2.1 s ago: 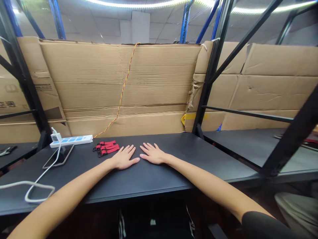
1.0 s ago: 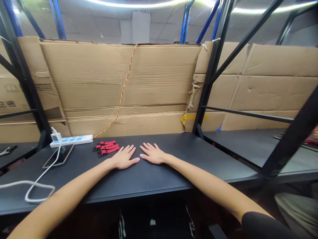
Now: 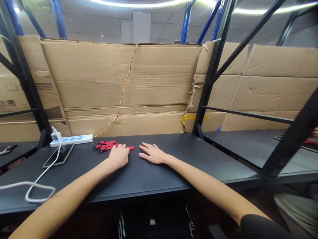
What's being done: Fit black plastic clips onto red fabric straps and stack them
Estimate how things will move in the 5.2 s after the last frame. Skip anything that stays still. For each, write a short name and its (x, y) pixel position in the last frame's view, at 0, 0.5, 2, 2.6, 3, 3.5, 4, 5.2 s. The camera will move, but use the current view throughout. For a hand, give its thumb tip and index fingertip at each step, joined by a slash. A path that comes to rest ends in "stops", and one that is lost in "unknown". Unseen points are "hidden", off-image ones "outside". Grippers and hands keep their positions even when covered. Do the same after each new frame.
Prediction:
red fabric strap: (129, 149) (138, 153) (137, 149) (138, 154) (140, 155) (150, 151) (160, 145) (171, 144)
red fabric strap: (107, 147) (107, 147) (107, 147) (107, 147) (107, 147) (107, 147) (107, 147) (115, 145)
black plastic clip: hidden hidden hidden hidden hidden hidden (135, 152) (142, 146)
left hand: (127, 153)/(128, 153) (134, 157)/(137, 149) (134, 148)/(137, 147) (139, 159)/(141, 154) (137, 158)/(136, 156) (133, 154)/(131, 156) (136, 154)/(137, 153) (110, 153)/(113, 152)
right hand: (140, 155)/(140, 147) (137, 160)/(134, 153) (138, 156)/(137, 154) (140, 157)/(139, 157) (144, 155)/(144, 157) (162, 149)/(162, 150) (152, 147)/(150, 146) (144, 151)/(143, 150)

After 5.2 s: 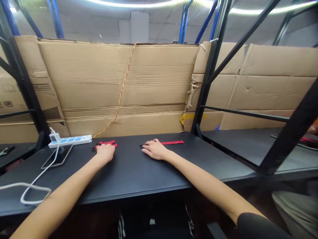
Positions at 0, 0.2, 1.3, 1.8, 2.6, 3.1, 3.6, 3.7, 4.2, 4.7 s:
red fabric strap: (170, 143) (170, 143) (170, 143) (170, 143) (170, 143) (170, 143) (170, 143) (160, 144) (158, 142) (164, 141)
red fabric strap: (114, 145) (115, 146) (138, 157) (130, 155) (142, 156) (161, 147) (166, 147) (166, 147) (162, 144) (160, 145)
left hand: (109, 154)/(112, 152) (109, 153)/(113, 152) (133, 163)/(136, 158) (129, 149)/(129, 144) (136, 160)/(135, 159) (134, 156)/(134, 152) (137, 157)/(138, 156) stops
right hand: (143, 151)/(142, 149) (146, 146)/(145, 146) (135, 165)/(137, 160) (137, 160)/(135, 155) (147, 156)/(147, 157) (173, 148)/(173, 147) (170, 143)/(170, 140) (165, 146)/(164, 143) (161, 143)/(156, 142) (162, 143)/(163, 138)

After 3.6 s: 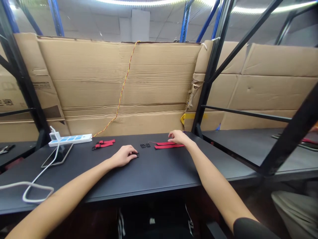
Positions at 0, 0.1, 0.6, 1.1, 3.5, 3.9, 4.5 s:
red fabric strap: (166, 143) (161, 143) (158, 141) (157, 139) stops
red fabric strap: (169, 146) (169, 146) (162, 143) (160, 144) (169, 141) stops
red fabric strap: (104, 145) (104, 145) (104, 145) (104, 145) (111, 143) (114, 145) (119, 147)
left hand: (137, 156)/(138, 155) (138, 156)/(138, 155) (137, 156)/(138, 156) (137, 156)/(138, 156) (112, 148)/(109, 148) unknown
right hand: (170, 142)/(170, 139) (166, 145)/(164, 142) (162, 143)/(157, 141) (163, 143)/(164, 137) (145, 151)/(145, 151) (145, 149)/(142, 147) (156, 141)/(158, 144)

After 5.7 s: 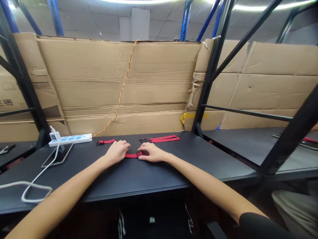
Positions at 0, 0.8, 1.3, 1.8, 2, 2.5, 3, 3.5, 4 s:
red fabric strap: (132, 156) (141, 157) (157, 148) (159, 144) (159, 144) (159, 143) (171, 142) stops
red fabric strap: (107, 141) (107, 141) (107, 141) (107, 141) (107, 141) (107, 141) (115, 145) (137, 155) (135, 156)
black plastic clip: (138, 155) (137, 155) (140, 154) (143, 152) (150, 148) (148, 148) (148, 148) hidden hidden
left hand: (128, 149)/(131, 149) (139, 159)/(139, 158) (130, 153)/(132, 148) (144, 153)/(145, 153) (150, 151)/(151, 152) (141, 146)/(142, 144) (111, 147)/(114, 146) (132, 158)/(135, 155) (133, 158)/(136, 157)
right hand: (140, 160)/(138, 153) (144, 156)/(145, 157) (164, 145)/(164, 144) (159, 144)/(161, 144) (160, 144)/(161, 144) (160, 143)/(160, 144) (151, 142)/(151, 141) (135, 160)/(133, 156) (138, 162)/(138, 160)

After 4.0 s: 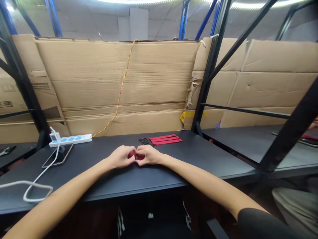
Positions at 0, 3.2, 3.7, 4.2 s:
red fabric strap: (134, 155) (161, 147) stops
left hand: (133, 158)/(136, 157) (151, 153)/(152, 155) (154, 154)/(154, 152) (154, 157)/(154, 153)
right hand: (138, 162)/(138, 160) (157, 148)/(161, 148) (157, 144)/(159, 144) (162, 145)/(165, 145)

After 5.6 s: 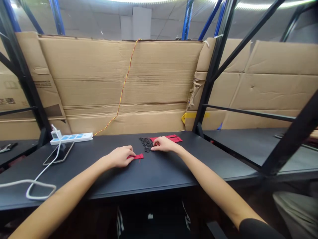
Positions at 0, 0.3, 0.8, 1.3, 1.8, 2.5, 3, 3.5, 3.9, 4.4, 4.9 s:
red fabric strap: (136, 157) (122, 157) (123, 156) (125, 155) (123, 157) (137, 149) (137, 150) (138, 151) (137, 151) (138, 152) (134, 149)
black plastic clip: (151, 149) (151, 151) (143, 155) (141, 154) (141, 153) (140, 153) (140, 153) hidden hidden hidden (139, 148)
left hand: (135, 159)/(137, 160) (138, 161)/(138, 159) (140, 155)/(137, 160) (142, 153)/(140, 157) (142, 157)/(141, 156) (142, 153)/(138, 151) (142, 155)/(140, 154) (143, 157)/(140, 154) (141, 155)/(141, 151) (141, 155)/(138, 151) (142, 153)/(140, 147)
right hand: (152, 150)/(155, 149) (153, 156)/(153, 150) (146, 156)/(143, 153) (144, 156)/(142, 154) (143, 156)/(141, 155) (141, 153)/(140, 153) (142, 155)/(140, 153) (142, 156)/(140, 155) (142, 156)/(140, 152) (142, 155)/(141, 152) (142, 148)/(145, 146)

